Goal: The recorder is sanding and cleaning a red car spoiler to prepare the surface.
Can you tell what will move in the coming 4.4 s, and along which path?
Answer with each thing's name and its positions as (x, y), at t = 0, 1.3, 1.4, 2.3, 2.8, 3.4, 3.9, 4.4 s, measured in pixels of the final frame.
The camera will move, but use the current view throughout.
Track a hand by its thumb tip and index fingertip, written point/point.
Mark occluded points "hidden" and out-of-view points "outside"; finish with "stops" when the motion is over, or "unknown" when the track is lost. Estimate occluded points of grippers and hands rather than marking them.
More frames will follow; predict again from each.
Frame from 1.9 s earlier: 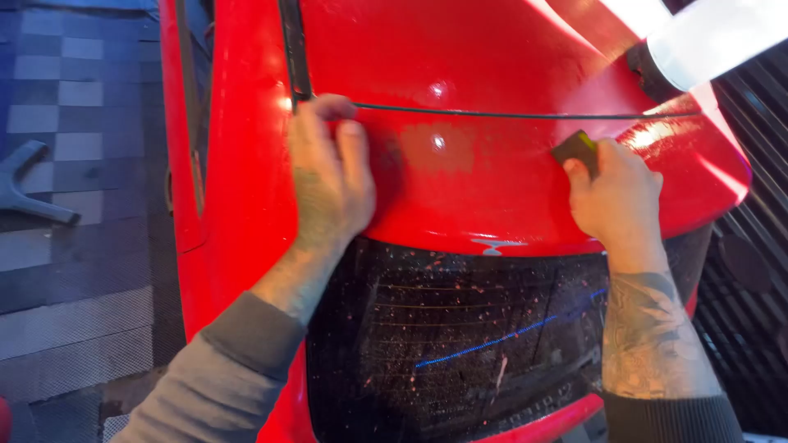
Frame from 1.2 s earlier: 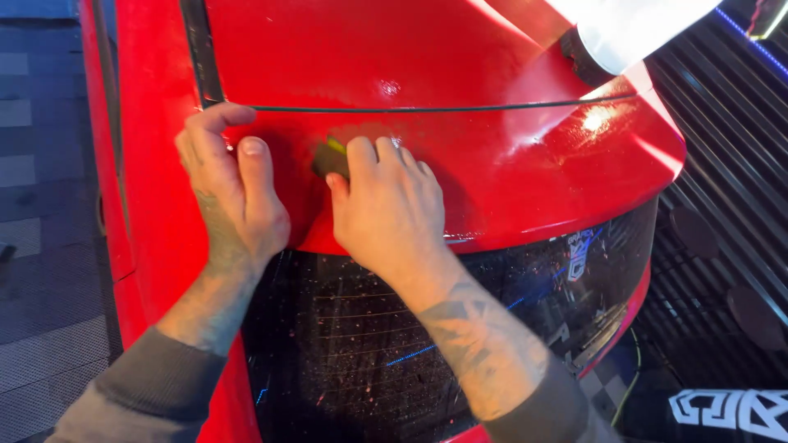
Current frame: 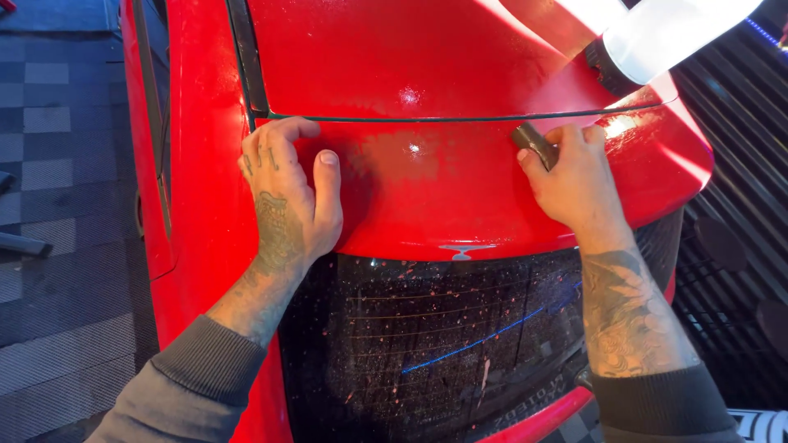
yellow sanding block wrapped in sandpaper: (536, 145) (536, 152) (409, 175) (529, 136) (393, 154) (325, 178) (589, 157) (438, 281)
left hand: (326, 157)/(311, 131) (346, 186)/(335, 147) (345, 185)/(334, 144) (341, 176)/(327, 137) (331, 173)/(317, 134) (322, 178)/(302, 132) (335, 183)/(320, 136) (433, 296)/(429, 266)
right hand: (524, 156)/(557, 141) (515, 165)/(513, 156) (447, 192)/(450, 171) (516, 145)/(520, 141) (434, 169)/(443, 160) (377, 189)/(378, 177) (622, 156)/(599, 143) (474, 289)/(456, 257)

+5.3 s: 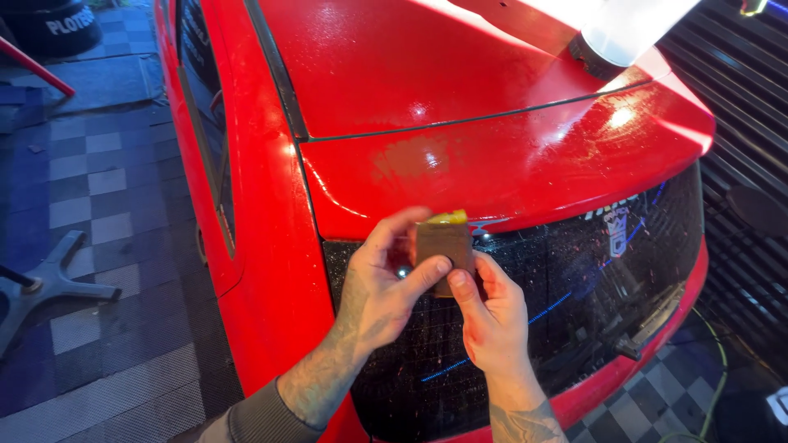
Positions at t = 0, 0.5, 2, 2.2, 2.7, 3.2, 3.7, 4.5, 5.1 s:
yellow sanding block wrapped in sandpaper: (443, 250) (486, 163) (493, 126) (425, 131) (555, 122) (453, 136) (497, 132) (497, 134) (527, 178)
left hand: (445, 266)/(440, 238) (475, 178)/(479, 149) (492, 135)/(483, 125) (427, 139)/(420, 124) (548, 129)/(545, 118) (460, 143)/(451, 135) (496, 140)/(495, 123) (498, 141)/(492, 128) (525, 187)/(521, 171)
right hand: (452, 275)/(442, 256) (506, 271)/(492, 262) (641, 132)/(624, 131) (649, 124)/(631, 118) (639, 128)/(649, 112) (629, 131)/(623, 119) (633, 133)/(632, 117) (627, 145)/(634, 129) (634, 135)/(642, 116)

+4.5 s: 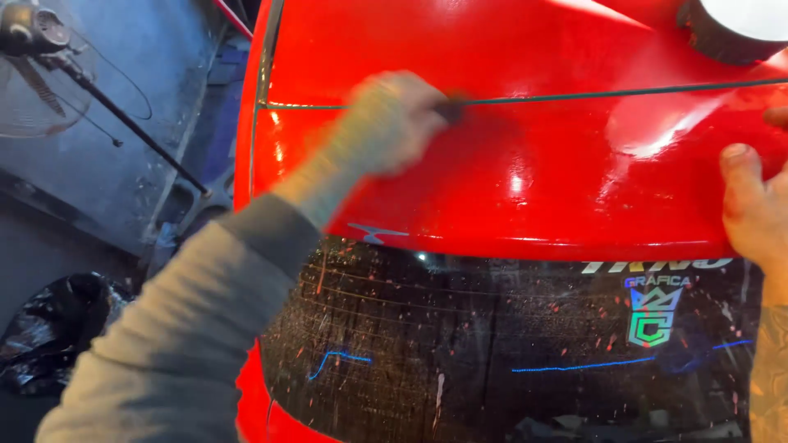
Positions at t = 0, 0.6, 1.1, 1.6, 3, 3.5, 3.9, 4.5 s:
yellow sanding block wrapped in sandpaper: (448, 111) (472, 174) (495, 151) (501, 94) (498, 153) (498, 181) (399, 179) (368, 157)
left hand: (444, 120)/(446, 103) (464, 185)/(467, 164) (484, 163)/(502, 137) (495, 106)/(484, 93) (480, 155)/(484, 138) (481, 192)/(486, 177) (382, 204)/(386, 169) (347, 165)/(348, 151)
right hand: (733, 165)/(760, 141) (743, 149)/(778, 118) (714, 150)/(760, 130) (721, 150)/(765, 116) (726, 152)/(773, 129) (683, 152)/(719, 113) (425, 183)/(400, 157) (395, 169)/(374, 140)

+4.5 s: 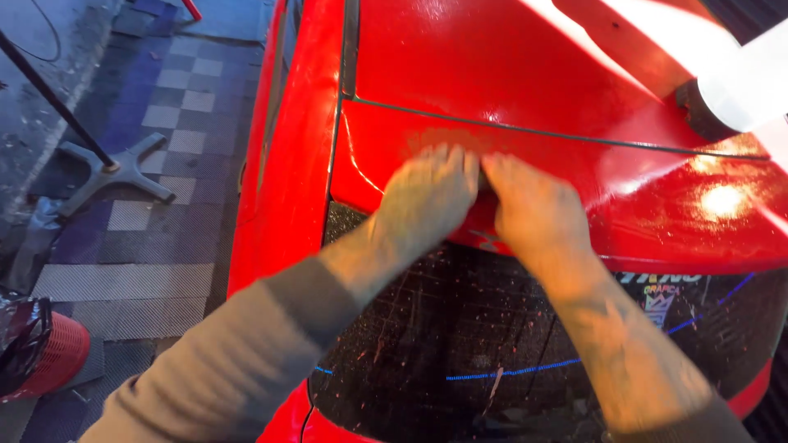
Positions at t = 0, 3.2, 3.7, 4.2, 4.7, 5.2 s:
yellow sanding block wrapped in sandpaper: (481, 176) (415, 167) (394, 107) (412, 214) (454, 187) (486, 169)
left hand: (459, 181)/(457, 167) (386, 170)/(400, 165) (373, 110)/(382, 105) (373, 156)/(386, 148) (428, 189)/(442, 187) (466, 170)/(477, 159)
right hand: (507, 191)/(490, 162) (441, 173)/(427, 154) (408, 113)/(402, 108) (429, 157)/(418, 144) (482, 198)/(468, 173) (504, 182)/(493, 164)

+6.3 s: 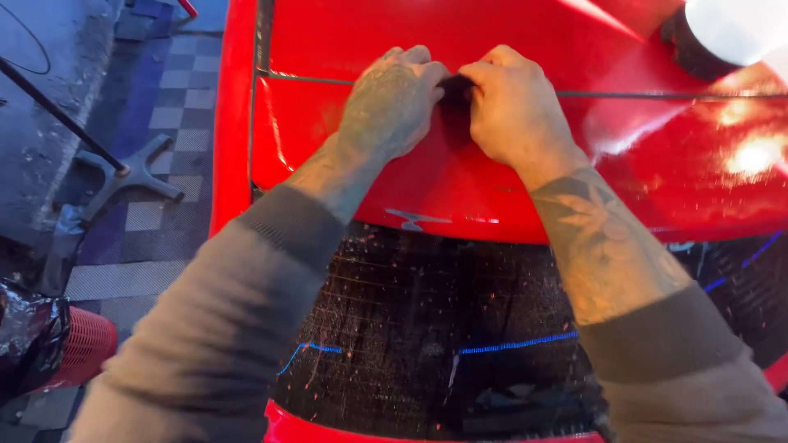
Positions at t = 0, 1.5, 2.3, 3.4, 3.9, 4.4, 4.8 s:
yellow sanding block wrapped in sandpaper: (456, 87) (467, 144) (467, 87) (460, 194) (467, 203) (464, 170) (451, 239)
left hand: (438, 91)/(437, 84) (455, 143)/(446, 136) (462, 91)/(458, 77) (448, 175)/(447, 167) (432, 189)/(441, 186) (439, 163)/(445, 151) (400, 249)/(427, 216)
right hand: (476, 88)/(463, 78) (487, 148)/(481, 140) (486, 94)/(480, 83) (489, 200)/(477, 186) (500, 197)/(478, 177) (484, 174)/(469, 155) (495, 254)/(486, 235)

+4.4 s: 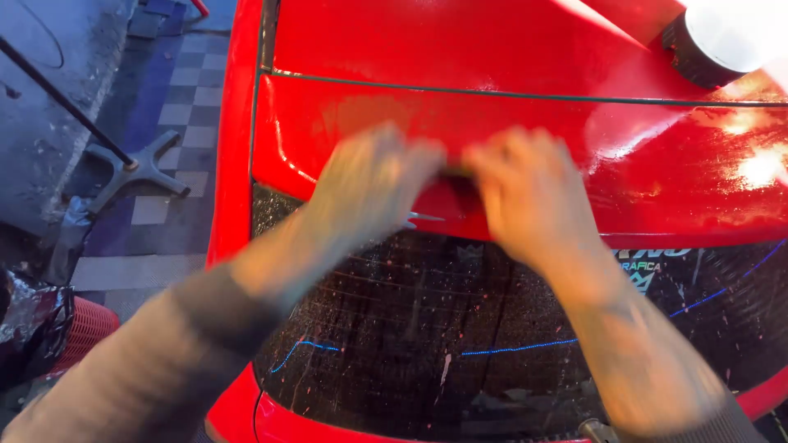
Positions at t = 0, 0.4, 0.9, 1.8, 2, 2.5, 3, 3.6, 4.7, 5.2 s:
yellow sanding block wrapped in sandpaper: (456, 171) (439, 238) (344, 363) (275, 374) (274, 372) (303, 375) (286, 383) (300, 385) (292, 382) (318, 388)
left hand: (430, 163)/(436, 151) (387, 247)/(415, 215) (223, 409)/(231, 369) (264, 388)/(281, 366) (257, 393)/(281, 362) (287, 386)/(299, 351) (252, 389)/(292, 359) (255, 396)/(296, 362) (203, 384)/(285, 348) (285, 413)/(305, 334)
right hand: (476, 175)/(461, 156) (483, 255)/(475, 236) (350, 391)/(342, 373) (295, 393)/(297, 353) (287, 402)/(297, 350) (295, 395)/(309, 361) (310, 388)/(321, 361) (315, 394)/(330, 369) (320, 403)/(325, 382) (332, 387)/(327, 376)

